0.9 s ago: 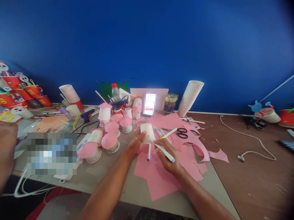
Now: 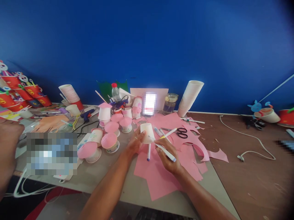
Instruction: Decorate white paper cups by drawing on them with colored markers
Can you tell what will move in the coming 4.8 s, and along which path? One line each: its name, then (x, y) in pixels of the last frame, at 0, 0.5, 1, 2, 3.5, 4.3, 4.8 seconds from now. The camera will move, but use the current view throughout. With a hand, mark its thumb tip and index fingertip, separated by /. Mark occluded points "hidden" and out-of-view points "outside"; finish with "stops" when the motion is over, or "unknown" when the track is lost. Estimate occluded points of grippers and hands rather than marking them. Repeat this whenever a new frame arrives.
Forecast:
white marker with blue end: (166, 152) (169, 150) (164, 153) (164, 153) (171, 148) (168, 151) (167, 151)
left hand: (147, 131)/(149, 125) (143, 128)/(144, 123) (146, 130)/(148, 125) (145, 129)/(146, 126) (142, 128)/(143, 127) (145, 129)/(145, 127) (146, 130)/(147, 127)
right hand: (159, 147)/(154, 144) (162, 147)/(158, 144) (157, 149)/(152, 145) (156, 149)/(151, 146) (165, 144)/(161, 139) (162, 147)/(157, 143) (160, 147)/(156, 142)

